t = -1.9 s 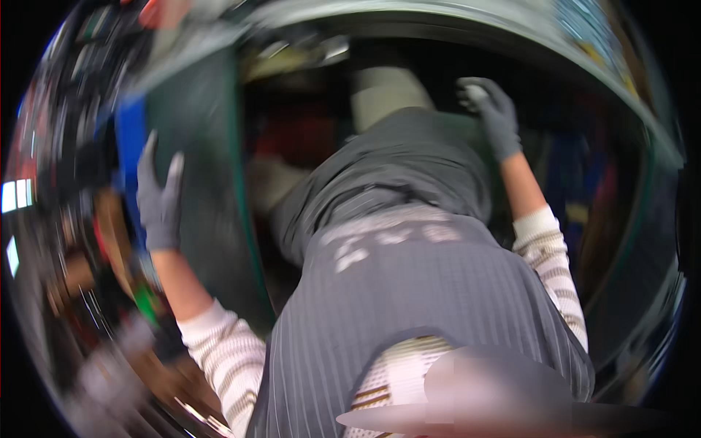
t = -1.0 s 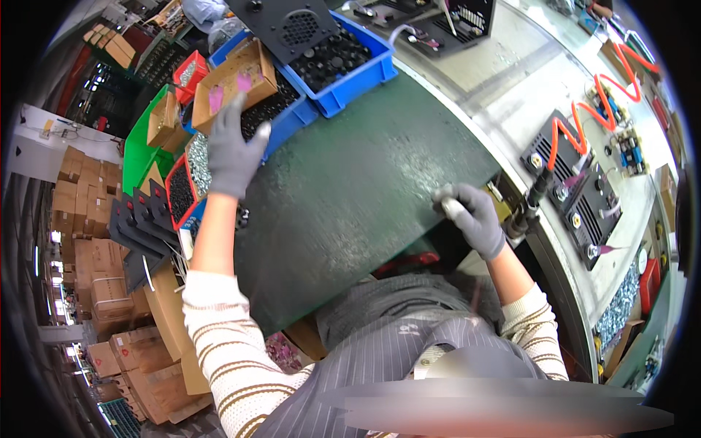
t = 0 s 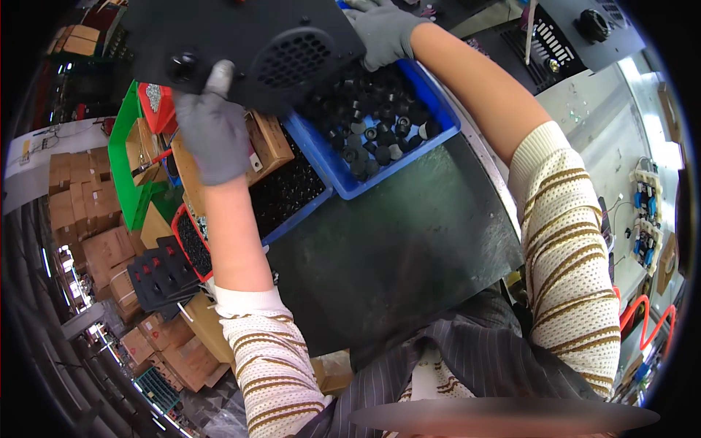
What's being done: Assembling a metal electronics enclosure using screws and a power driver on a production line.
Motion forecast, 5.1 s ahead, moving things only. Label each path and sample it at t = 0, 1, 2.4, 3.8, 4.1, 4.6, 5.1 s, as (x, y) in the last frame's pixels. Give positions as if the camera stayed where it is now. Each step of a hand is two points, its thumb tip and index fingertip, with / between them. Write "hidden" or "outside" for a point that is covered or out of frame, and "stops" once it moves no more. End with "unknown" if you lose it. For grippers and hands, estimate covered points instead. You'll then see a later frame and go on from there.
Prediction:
stack of black panels with red switches: (246, 46) (237, 43) (273, 64) stops
gray bent metal enclosure base: hidden hidden hidden (529, 409) (531, 407) (530, 410) (545, 426)
left hand: (224, 83)/(225, 54) (201, 67)/(207, 33) (299, 160)/(273, 139) (471, 199)/(496, 175) (469, 198)/(493, 173) (470, 193)/(494, 173) (511, 216)/(521, 185)
right hand: (377, 62)/(353, 19) (312, 108)/(300, 80) (392, 196)/(399, 166) (541, 417)/(541, 425) (543, 417)/(542, 425) (543, 415)/(542, 419) outside

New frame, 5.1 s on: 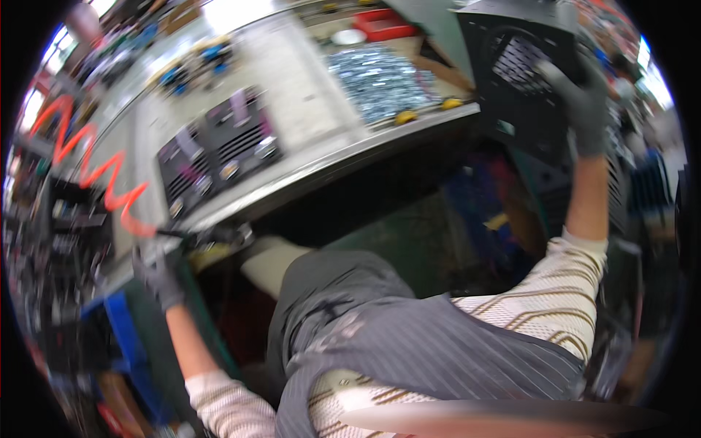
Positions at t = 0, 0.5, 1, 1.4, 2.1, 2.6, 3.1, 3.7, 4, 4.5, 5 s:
gray bent metal enclosure base: (520, 82) (92, 390) outside (212, 379) (205, 368) stops
gray bent metal enclosure base: (526, 77) (214, 389) (198, 341) (179, 328) (172, 320) stops
handful of black rubber feet: hidden hidden hidden hidden hidden hidden hidden hidden hidden (113, 331) (110, 346)
left hand: (158, 248)/(136, 242) (169, 381)/(164, 355) outside (227, 409)/(222, 402) (247, 384)/(217, 386) (233, 392)/(217, 388) stops
right hand: (551, 73)/(551, 54) (319, 404)/(290, 380) (185, 308)/(191, 302) (187, 301)/(176, 285) (168, 305)/(155, 290) (129, 346)/(107, 328) (122, 333)/(112, 332) (116, 332)/(111, 321) (118, 335)/(110, 324) (120, 338)/(110, 331) (117, 358)/(109, 347)

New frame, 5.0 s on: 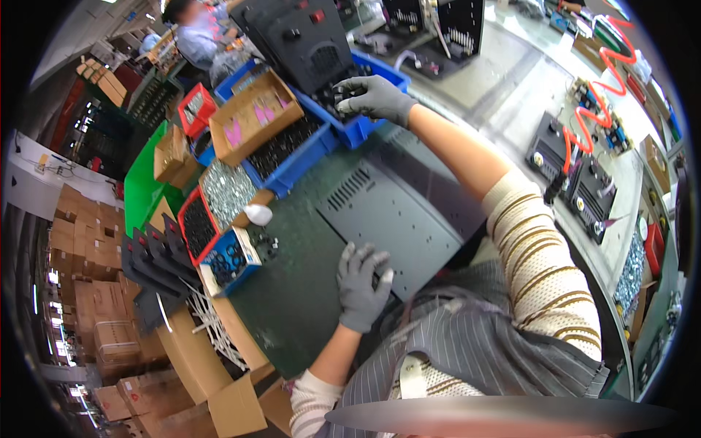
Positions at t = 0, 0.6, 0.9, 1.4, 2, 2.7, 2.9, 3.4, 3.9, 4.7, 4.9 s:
pneumatic screwdriver with orange hose: (554, 188) (554, 188) (554, 188) (554, 188) (554, 188) (554, 188) (554, 188) (535, 189) (533, 188) (555, 200) (649, 216)
handful of black rubber feet: (348, 96) (393, 197) (408, 188) (408, 190) (396, 190) stops
handful of silver screws: hidden hidden hidden hidden hidden hidden hidden hidden (204, 189) (189, 214) (190, 225)
left hand: (391, 272)/(385, 254) (403, 221)/(374, 170) (414, 214)/(399, 168) (394, 206)/(386, 188) (386, 181)/(377, 179) (233, 223)/(221, 214) (218, 197)/(208, 187) (227, 186)/(223, 180) (198, 176)/(202, 173) (181, 207)/(182, 195) (176, 217)/(178, 206)
right hand: (343, 109)/(340, 93) (413, 215)/(391, 164) (432, 210)/(427, 156) (458, 154)/(451, 139) (382, 81)/(379, 67) (535, 229)/(540, 228) (542, 216)/(550, 209) (531, 219)/(541, 195) (529, 218)/(537, 194) (531, 220)/(543, 206) (597, 216)/(622, 177)

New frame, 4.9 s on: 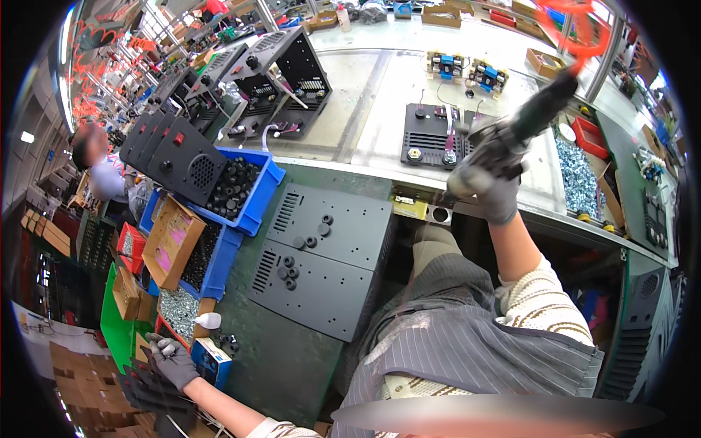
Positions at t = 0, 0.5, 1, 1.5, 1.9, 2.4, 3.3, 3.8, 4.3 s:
pneumatic screwdriver with orange hose: (509, 137) (368, 218) (342, 250) (349, 228) (324, 219) (290, 220) (207, 261) (201, 270) (211, 239)
handful of silver screws: (165, 348) (299, 323) (332, 319) (339, 323) hidden hidden hidden hidden hidden
round black rubber foot: (283, 273) (283, 273) (283, 273) (283, 273) (280, 273) (267, 262) (258, 292) (256, 296) hidden
left hand: (152, 346)/(149, 335) (276, 312)/(282, 299) (308, 302)/(327, 297) (310, 303)/(335, 298) (286, 282)/(280, 279) (275, 256)/(268, 252) (267, 289)/(260, 285) (264, 288)/(257, 288) (245, 292)/(244, 288)
right hand: (465, 175)/(476, 119) (371, 191)/(341, 187) (335, 262)/(299, 244) (347, 207)/(318, 205) (314, 203)/(293, 205) (271, 220)/(260, 215) (201, 281)/(199, 267) (208, 293)/(208, 277) (215, 280)/(203, 259)

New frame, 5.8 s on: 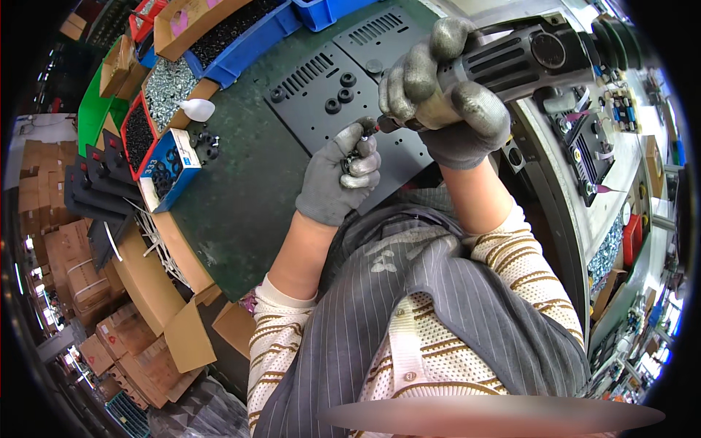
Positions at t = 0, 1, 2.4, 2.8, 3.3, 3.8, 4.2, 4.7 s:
pneumatic screwdriver with orange hose: (493, 71) outside (420, 29) (492, 65) (526, 71) (479, 34) outside outside
handful of silver screws: (353, 161) hidden (324, 145) (359, 154) (388, 148) hidden hidden hidden
round black rubber foot: (347, 80) (329, 62) (329, 55) stops
round black rubber foot: (373, 67) (373, 67) (373, 67) (373, 67) (373, 67) (371, 66) (361, 47) (344, 45)
left hand: (348, 123)/(370, 121) (337, 59)/(327, 52) (308, 99)/(324, 130) (350, 99)/(358, 141) (389, 94)/(399, 129) (372, 71)/(365, 60) (365, 49)/(362, 41) (351, 49)/(339, 39)
right hand: (488, 106)/(448, 41) outside (439, 14)/outside (514, 87)/(482, 20) (530, 88)/(500, 36) (499, 20)/(477, 2) outside outside

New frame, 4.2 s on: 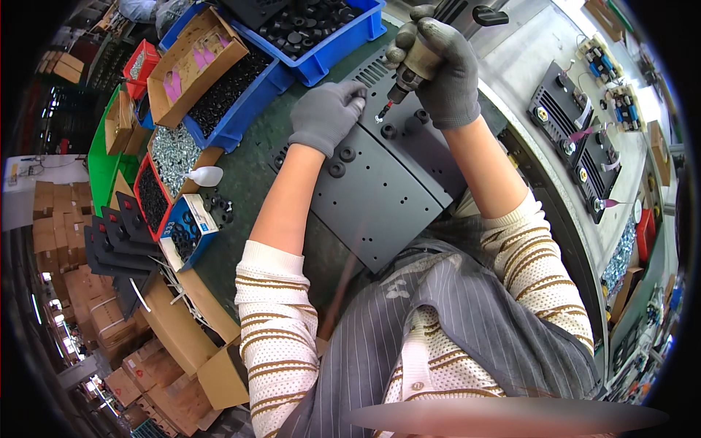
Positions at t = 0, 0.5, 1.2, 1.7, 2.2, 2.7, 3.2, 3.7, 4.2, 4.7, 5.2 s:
pneumatic screwdriver with orange hose: (429, 46) (405, 28) (331, 30) (332, 45) (475, 132) (538, 172) (509, 83) outside outside (475, 18) (544, 147)
handful of silver screws: hidden hidden hidden (288, 183) (355, 211) (381, 217) hidden hidden hidden hidden (352, 153)
round black rubber foot: (357, 99) (340, 99) (342, 97) stops
round black rubber foot: (389, 131) (389, 131) (389, 131) (389, 131) (389, 131) (389, 131) (383, 123) (390, 63) (387, 57) (388, 60) (402, 59)
left hand: (361, 100)/(357, 89) (347, 102)/(334, 90) (350, 91)/(339, 82) (282, 165)/(290, 151) (346, 174)/(366, 172) (375, 179)/(395, 184) (387, 128)/(375, 107) (396, 66)/(388, 55) (397, 64)/(386, 56) (394, 63)/(384, 53) (356, 126)/(369, 119)
right hand: (432, 26)/(411, 14) outside (307, 50)/(309, 40) (302, 37)/(302, 15) (476, 148)/(431, 82) (522, 194)/(502, 130) (513, 68)/(491, 44) outside (367, 7)/outside (448, 36)/(435, 6) (519, 170)/(506, 121)

